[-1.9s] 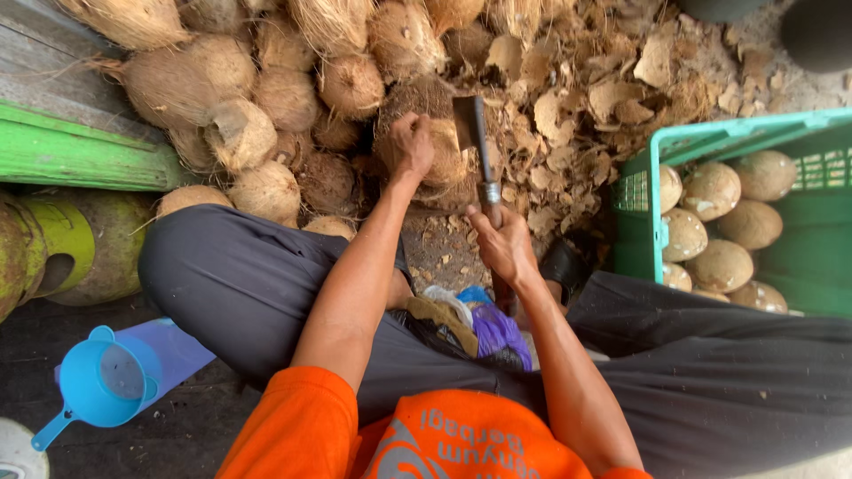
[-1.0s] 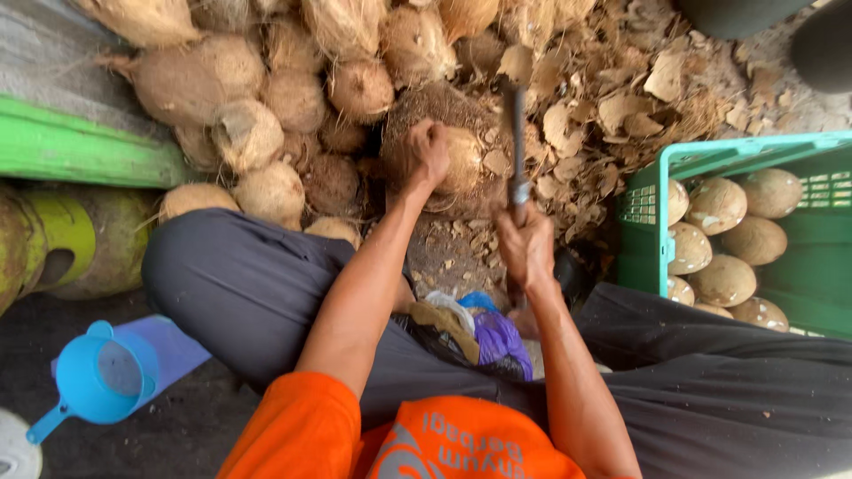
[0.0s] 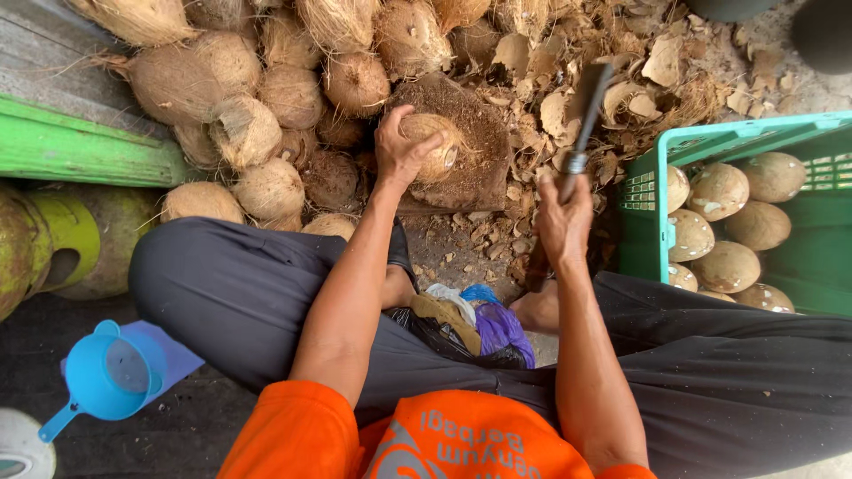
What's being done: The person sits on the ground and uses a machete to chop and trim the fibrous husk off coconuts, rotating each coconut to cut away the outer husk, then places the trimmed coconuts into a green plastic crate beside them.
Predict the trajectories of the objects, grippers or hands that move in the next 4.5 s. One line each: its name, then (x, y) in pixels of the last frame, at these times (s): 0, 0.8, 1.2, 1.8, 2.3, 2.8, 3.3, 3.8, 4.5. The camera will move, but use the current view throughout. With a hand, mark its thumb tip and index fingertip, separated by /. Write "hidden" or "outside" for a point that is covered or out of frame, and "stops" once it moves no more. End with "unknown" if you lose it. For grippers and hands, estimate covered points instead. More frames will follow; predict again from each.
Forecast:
machete with wooden handle: (575, 157) (497, 180) (486, 181) (495, 183) (511, 176) (484, 179) (493, 183) (501, 176) (478, 181)
left hand: (445, 129)/(414, 103) (425, 106)/(427, 132) (422, 110)/(422, 132) (426, 110)/(429, 132) (436, 106)/(432, 132) (431, 108)/(429, 131) (435, 106)/(434, 133) (422, 109)/(423, 132) (427, 117)/(431, 126)
right hand: (547, 178)/(554, 187) (478, 202)/(491, 223) (473, 206)/(485, 224) (474, 200)/(485, 212) (484, 200)/(485, 214) (469, 200)/(481, 220) (476, 204)/(485, 224) (486, 203)/(494, 224) (471, 198)/(473, 214)

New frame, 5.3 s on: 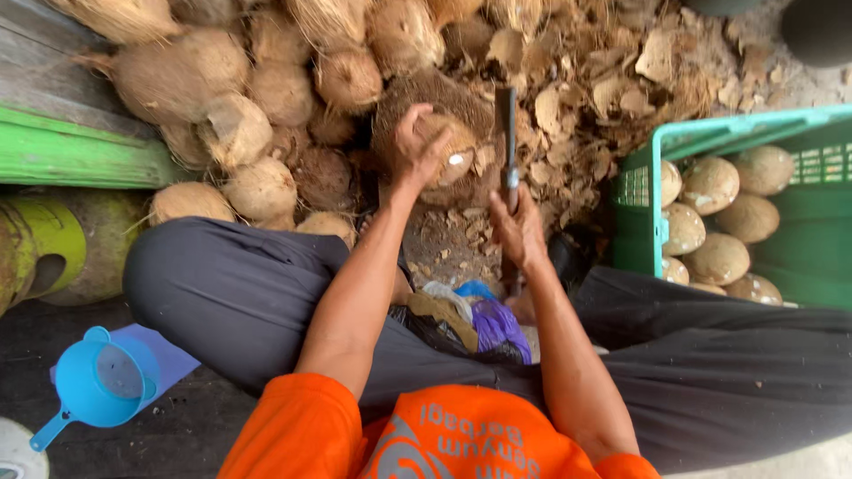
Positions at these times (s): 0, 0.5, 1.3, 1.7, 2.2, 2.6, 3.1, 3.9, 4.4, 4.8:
machete with wooden handle: (511, 173) (487, 176) (477, 171) (491, 172) (493, 175) (509, 166) (492, 179) (496, 183) (485, 178) (515, 162)
left hand: (456, 117)/(436, 102) (432, 102)/(427, 119) (429, 105)/(427, 123) (431, 106)/(428, 122) (435, 108)/(431, 114) (431, 101)/(431, 118) (439, 98)/(431, 117) (431, 106)/(431, 122) (449, 112)/(422, 120) (441, 114)/(417, 119)
right hand: (489, 194)/(496, 201) (475, 199)/(479, 217) (465, 195)/(474, 216) (475, 193)/(483, 210) (472, 199)/(485, 218) (481, 192)/(483, 213) (479, 200)/(483, 221) (475, 202)/(485, 219) (468, 197)/(473, 217) (485, 189)/(490, 210)

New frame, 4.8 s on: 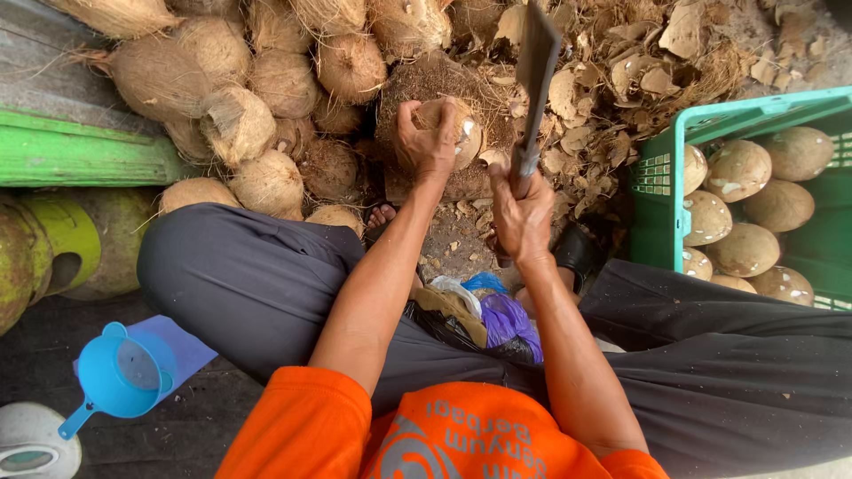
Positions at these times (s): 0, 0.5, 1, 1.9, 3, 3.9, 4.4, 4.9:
machete with wooden handle: (527, 149) (520, 153) (506, 171) (502, 166) (489, 165) (512, 161) (503, 162) (495, 169)
left hand: (450, 100)/(425, 106) (451, 100)/(423, 106) (459, 94)/(446, 90) (442, 90)/(441, 99) (446, 86)/(419, 100) (448, 91)/(444, 103) (443, 88)/(433, 90) (457, 91)/(424, 87)
right hand: (495, 178)/(501, 200) (492, 181)/(494, 191) (486, 202)/(496, 216) (475, 182)/(491, 208) (471, 185)/(486, 208) (491, 176)/(499, 198) (484, 187)/(491, 204) (474, 197)/(486, 209)

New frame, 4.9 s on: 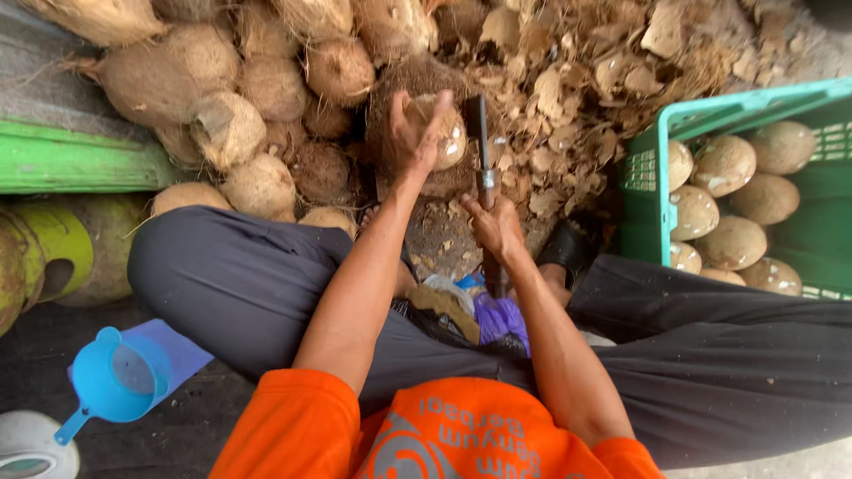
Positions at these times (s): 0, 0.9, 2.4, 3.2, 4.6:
left hand: (446, 96)/(413, 93) (435, 93)/(422, 101) (433, 80)/(428, 111) (428, 84)/(432, 105) (428, 99)/(438, 110)

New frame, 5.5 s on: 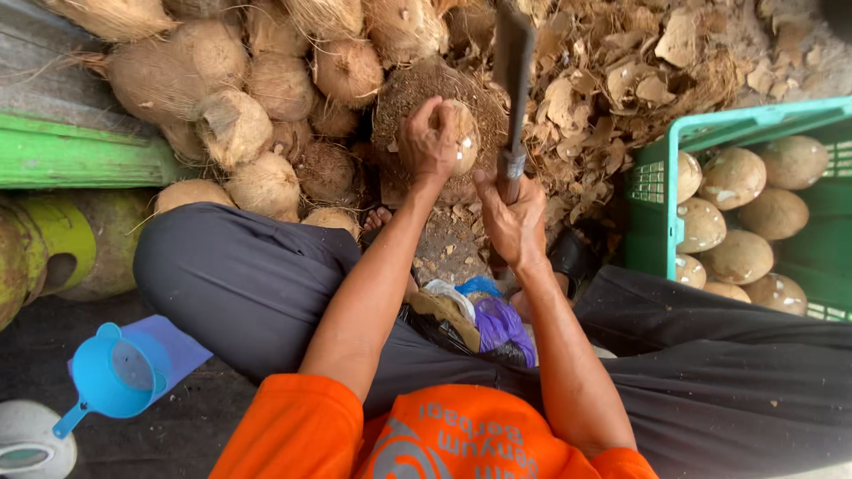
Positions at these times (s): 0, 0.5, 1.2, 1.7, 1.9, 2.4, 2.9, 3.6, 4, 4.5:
machete with wooden handle: (513, 152) (495, 169) (515, 152) (512, 149) (490, 171) (486, 176) (488, 174) (497, 173) (524, 146) (538, 150)
left hand: (445, 100)/(442, 102) (466, 114)/(434, 104) (446, 97)/(431, 84) (446, 102)/(430, 87) (445, 105)/(431, 93) (444, 106)/(426, 90) (443, 100)/(425, 86) (447, 101)/(419, 107) (444, 93)/(441, 98) (431, 91)/(438, 103)
right hand: (479, 188)/(484, 205) (477, 193)/(489, 202) (487, 183)/(494, 198) (487, 182)/(494, 200) (477, 193)/(478, 210) (470, 194)/(472, 211) (472, 193)/(474, 203) (477, 195)/(489, 205) (497, 178)/(504, 190) (493, 169)/(495, 193)

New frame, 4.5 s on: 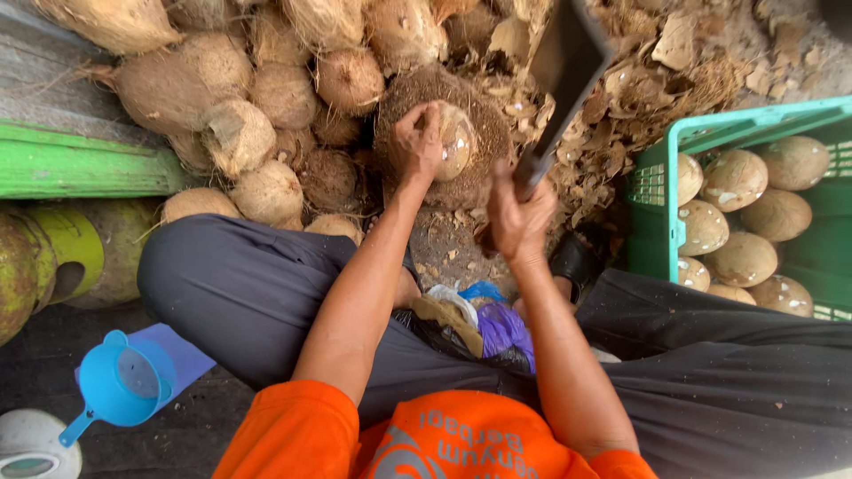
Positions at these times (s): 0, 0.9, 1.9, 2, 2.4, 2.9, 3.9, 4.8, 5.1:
machete with wooden handle: (539, 153) (479, 164) (512, 159) (491, 170) (503, 166) (510, 160) (505, 165) (510, 171) (494, 171)
left hand: (432, 97)/(440, 109) (435, 103)/(438, 107) (441, 105)/(436, 103) (435, 106)/(430, 104) (438, 111)/(428, 105) (445, 114)/(446, 111) (437, 112)/(429, 107) (436, 114)/(431, 111) (439, 110)/(423, 100)
right hand: (495, 173)/(497, 196) (473, 185)/(470, 189) (488, 184)/(497, 204) (475, 193)/(481, 207) (479, 189)/(484, 205) (484, 192)/(494, 209) (483, 191)/(493, 210) (482, 189)/(489, 210) (478, 194)/(491, 217)

